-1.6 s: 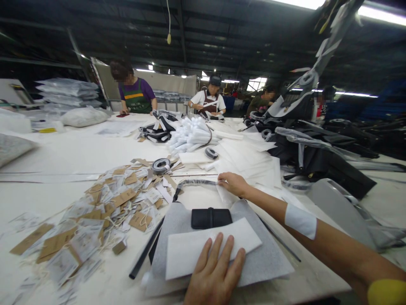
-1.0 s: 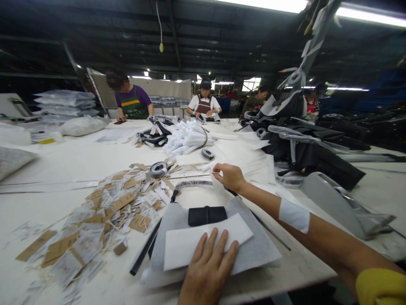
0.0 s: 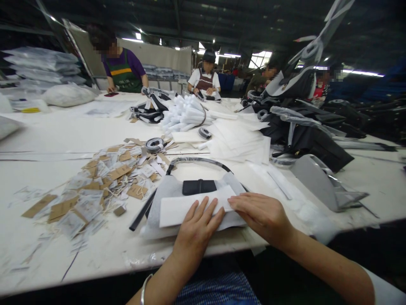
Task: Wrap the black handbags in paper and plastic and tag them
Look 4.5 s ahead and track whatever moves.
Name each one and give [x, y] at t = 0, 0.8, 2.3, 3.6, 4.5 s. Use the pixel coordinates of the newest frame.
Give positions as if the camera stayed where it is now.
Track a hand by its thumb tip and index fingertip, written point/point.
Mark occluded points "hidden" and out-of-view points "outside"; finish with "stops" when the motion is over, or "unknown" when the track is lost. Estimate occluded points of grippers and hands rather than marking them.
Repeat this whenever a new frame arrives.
clear tape strip: hidden hidden [242, 253] [244, 271] [233, 214]
left hand: [216, 223]/[224, 209] [222, 232]/[235, 216] [214, 226]/[235, 215] [224, 226]/[236, 216] [223, 227]/[230, 219]
right hand: [239, 207]/[229, 206] [243, 230]/[233, 225] [256, 271]/[248, 270] [256, 277]/[240, 269] [229, 204]/[231, 206]

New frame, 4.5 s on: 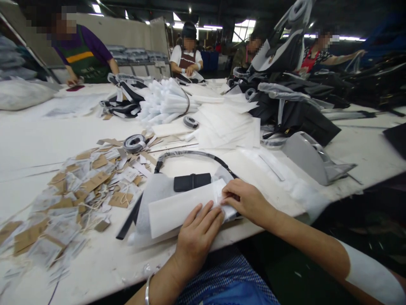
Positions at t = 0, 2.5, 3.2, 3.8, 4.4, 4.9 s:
clear tape piece: hidden [346, 187] [267, 226] [226, 204] [225, 207] [224, 201]
left hand: [217, 225]/[224, 215] [206, 221]/[225, 210] [218, 223]/[228, 210] [216, 221]/[224, 208] [218, 227]/[231, 214] [219, 226]/[229, 213]
right hand: [222, 198]/[224, 200] [363, 182]/[358, 187] [273, 223]/[276, 220] [226, 209]/[227, 204] [222, 209]/[226, 200] [219, 200]/[219, 183]

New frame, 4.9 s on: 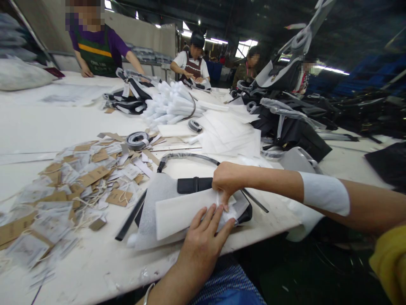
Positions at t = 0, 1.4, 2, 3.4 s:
white foam strip: [189, 212] [189, 212] [189, 212] [198, 202]
clear tape piece: [226, 208] [222, 198] [226, 206] [226, 206]
left hand: [223, 232]/[235, 219] [220, 232]/[235, 218] [224, 247]/[235, 226] [183, 240]/[194, 213]
right hand: [222, 206]/[223, 189] [217, 181]/[210, 177] [233, 229]/[223, 212] [229, 249]/[230, 239]

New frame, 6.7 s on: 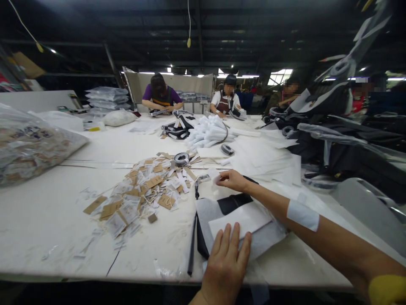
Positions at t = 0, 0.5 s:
small translucent white scrap: [215, 179] [221, 190]
right hand: [218, 184]/[215, 184] [226, 187]/[214, 186]

